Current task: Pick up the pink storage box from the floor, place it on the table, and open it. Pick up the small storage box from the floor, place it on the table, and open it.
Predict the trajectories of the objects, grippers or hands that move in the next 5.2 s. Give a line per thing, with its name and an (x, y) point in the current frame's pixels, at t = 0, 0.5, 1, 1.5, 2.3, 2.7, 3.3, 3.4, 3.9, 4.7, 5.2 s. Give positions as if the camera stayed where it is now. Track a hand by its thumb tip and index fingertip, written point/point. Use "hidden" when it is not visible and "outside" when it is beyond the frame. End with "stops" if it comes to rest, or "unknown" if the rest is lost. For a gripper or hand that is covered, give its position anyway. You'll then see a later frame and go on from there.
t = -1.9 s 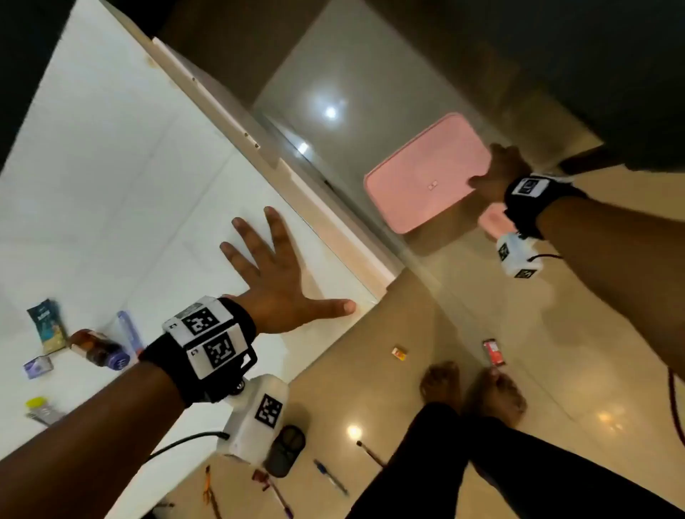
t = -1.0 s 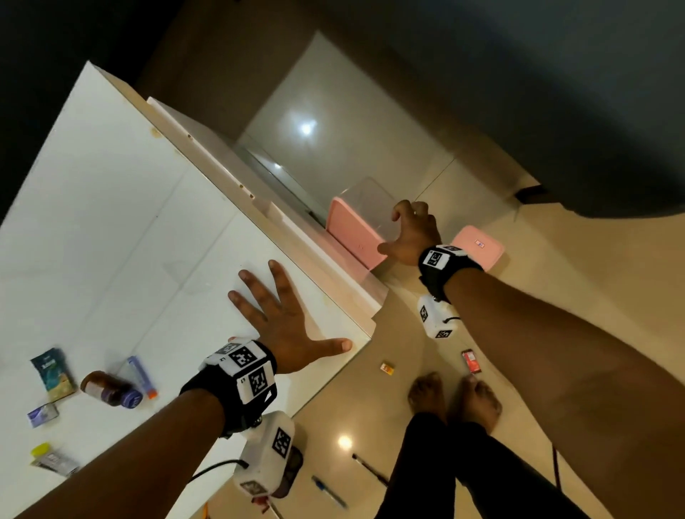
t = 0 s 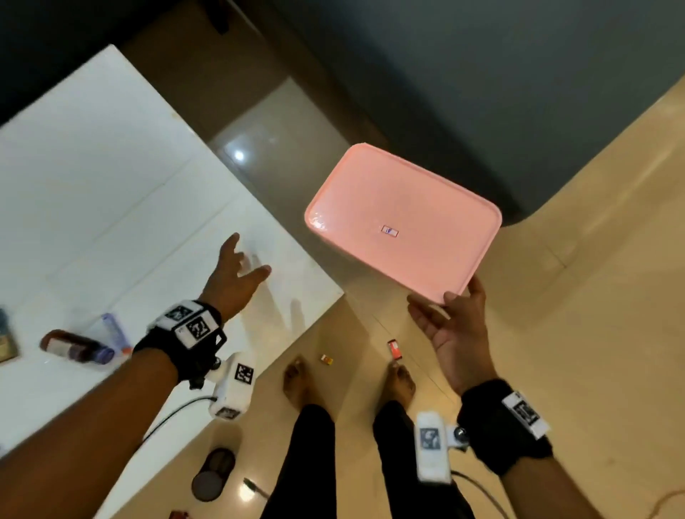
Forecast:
large pink lid: (404, 222) (193, 256) (168, 268) (180, 267) (168, 269) outside (26, 216) (28, 214) (54, 212) stops
large clear storage box: hidden hidden hidden hidden hidden (173, 266) (195, 258) (199, 260) (191, 266) (205, 264) (205, 264)
left hand: (274, 268)/(241, 236) (164, 337)/(130, 323) (152, 303)/(91, 287) (167, 294)/(83, 264) (124, 294)/(99, 283) outside (50, 223)/(61, 218) (62, 218)/(72, 214) (76, 220)/(89, 216) (348, 290)/(311, 261) (344, 290)/(309, 263)
right hand: (443, 299)/(458, 268) (218, 344)/(260, 304) (177, 238)/(182, 188) (158, 221)/(159, 176) (121, 195)/(98, 176) (181, 221)/(195, 194) (241, 254)/(242, 238) (244, 257)/(246, 242) (231, 256)/(244, 246) (409, 296)/(408, 288) (395, 277)/(388, 246)

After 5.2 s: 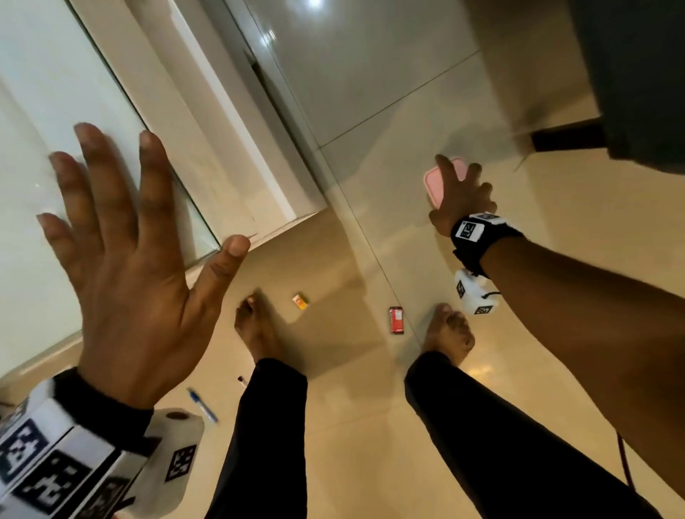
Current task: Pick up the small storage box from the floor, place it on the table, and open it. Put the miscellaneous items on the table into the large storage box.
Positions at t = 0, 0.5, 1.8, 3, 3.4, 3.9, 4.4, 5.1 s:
small pink lid: (442, 182) (445, 294) outside outside stops
small clear storage box: (442, 187) (427, 299) outside outside stops
left hand: (234, 236)/(146, 143) (242, 254)/(148, 137) outside outside outside outside outside outside
right hand: (433, 218)/(440, 161) (415, 338)/(459, 263) outside outside outside outside outside outside

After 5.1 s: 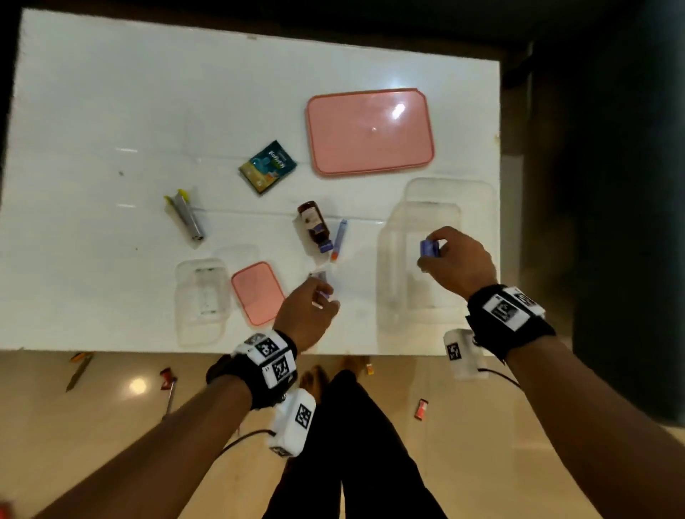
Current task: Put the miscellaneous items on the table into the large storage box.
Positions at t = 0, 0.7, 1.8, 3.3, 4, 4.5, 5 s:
small blue carton: (429, 249) (410, 261) stops
small blue carton: (320, 287) (314, 288) (314, 288) (371, 252) hidden hidden hidden
brown medicine bottle: (315, 226) (326, 231) (434, 283) (447, 295) stops
thin blue tube with orange tip: (338, 240) (338, 240) (338, 232) (417, 286) stops
left hand: (337, 300)/(331, 293) (333, 239)/(334, 223) (348, 249)/(344, 221) (387, 269)/(380, 230) (430, 271)/(430, 237) (267, 243)/(255, 226) (200, 212)/(169, 188)
right hand: (420, 258)/(427, 244) (431, 242)/(432, 231) (438, 260)/(447, 257) (469, 236)/(470, 233) (479, 244)/(476, 242) (356, 206)/(356, 200) (261, 184)/(272, 144)

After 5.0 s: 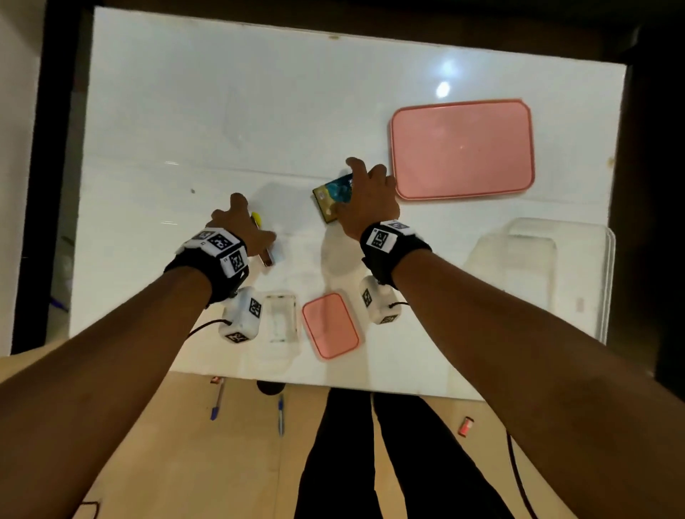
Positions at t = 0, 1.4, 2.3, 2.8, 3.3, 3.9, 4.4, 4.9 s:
green sachet: (334, 197) (519, 301) stops
silver and yellow stapler: (261, 238) (508, 293) (515, 282) stops
small yellow eraser: hidden hidden (418, 383) (418, 383) (418, 383) (428, 423) (496, 417) (532, 336)
small red packet: (466, 426) (466, 426) (466, 426) (466, 426) (462, 419) (472, 448) (577, 385) (535, 292)
left hand: (272, 236)/(241, 208) (517, 289)/(512, 280) (465, 502)/(466, 503) (424, 514)/(425, 512) (414, 401)/(415, 375) (430, 431)/(429, 418) (512, 439)/(509, 412) (533, 367)/(523, 332)
right hand: (338, 208)/(352, 163) (553, 310)/(550, 307) (587, 456)/(582, 453) (493, 506)/(495, 498) (456, 427)/(467, 417) (479, 459)/(483, 446) (607, 418)/(622, 420) (609, 346)/(605, 339)

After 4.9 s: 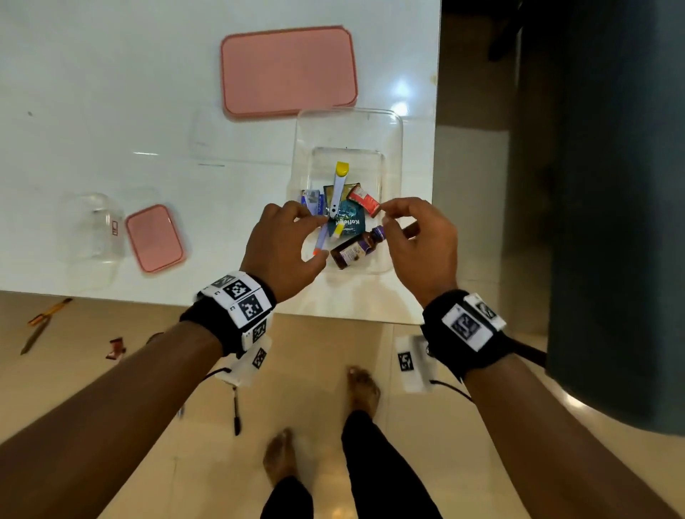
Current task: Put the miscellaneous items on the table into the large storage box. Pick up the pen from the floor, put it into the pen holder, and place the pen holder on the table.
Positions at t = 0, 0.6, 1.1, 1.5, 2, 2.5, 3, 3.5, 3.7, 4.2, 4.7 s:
light blue click pen: (181, 391) (181, 391) (181, 391) (179, 391) (149, 418) outside outside outside (12, 351) outside outside
black capped pen: (236, 411) (236, 411) (236, 411) (235, 408) (207, 407) (7, 461) outside (8, 351) (7, 356) (3, 369) outside
clear pen with blue cap: (115, 373) (115, 373) (115, 373) (115, 373) (115, 373) (115, 373) (115, 373) (115, 373) (121, 374) (1, 376) outside
left hand: (327, 250)/(323, 220) (251, 436)/(253, 436) (183, 472)/(186, 471) (182, 408)/(171, 402) (159, 427)/(157, 432) (11, 465)/(1, 465) outside (3, 361)/(10, 366) (10, 369)/(19, 361) (1, 375)/(4, 379) outside
right hand: (390, 217)/(385, 210) (311, 416)/(306, 414) (223, 414)/(223, 414) (226, 408)/(240, 405) (201, 406)/(203, 410) outside/(10, 466) outside (101, 378)/(119, 378) (109, 378)/(124, 383) outside (54, 319)/(50, 310)

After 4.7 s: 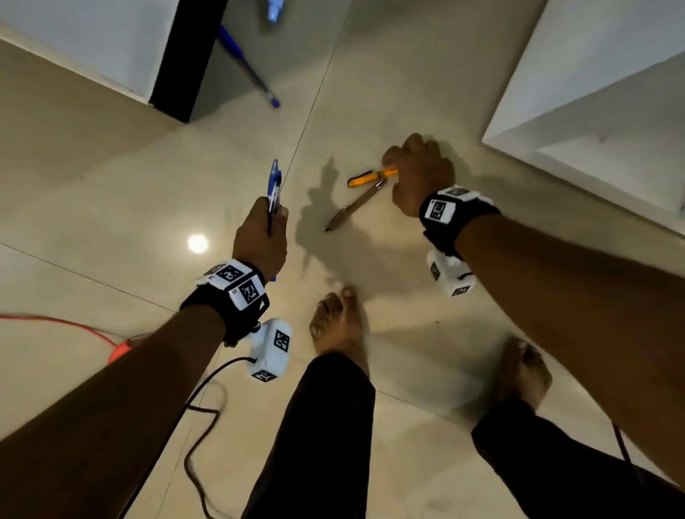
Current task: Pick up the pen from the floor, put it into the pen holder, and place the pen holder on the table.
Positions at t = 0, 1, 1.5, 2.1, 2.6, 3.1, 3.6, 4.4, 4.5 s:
light blue click pen: (273, 190) (245, 166) (216, 80) (194, 7) (203, 8) outside outside hidden hidden
clear pen with blue cap: (276, 214) (258, 184) (232, 176) (233, 99) (232, 107) hidden hidden hidden hidden
orange pen: (377, 175) (263, 172) (249, 106) (215, 31) outside outside outside outside hidden
brown pen: (355, 205) (345, 202) (261, 181) hidden hidden hidden hidden hidden hidden
clear pen with blue cap: (249, 66) (249, 66) (249, 66) (247, 61) (245, 71) (265, 4) (336, 1) (614, 28) outside
green pen: outside outside outside outside outside outside (351, 32) (526, 228) hidden
left hand: (285, 206)/(279, 221) (273, 180)/(275, 207) (261, 136)/(269, 160) (233, 53)/(243, 70) (260, 53)/(250, 72) (268, 1)/(265, 22) (338, 30)/(304, 2) (668, 135)/(654, 181) outside
right hand: (400, 187)/(387, 168) (344, 178)/(347, 188) (273, 150)/(252, 146) (268, 74)/(277, 64) (273, 100)/(270, 103) outside (383, 58)/(390, 50) unknown

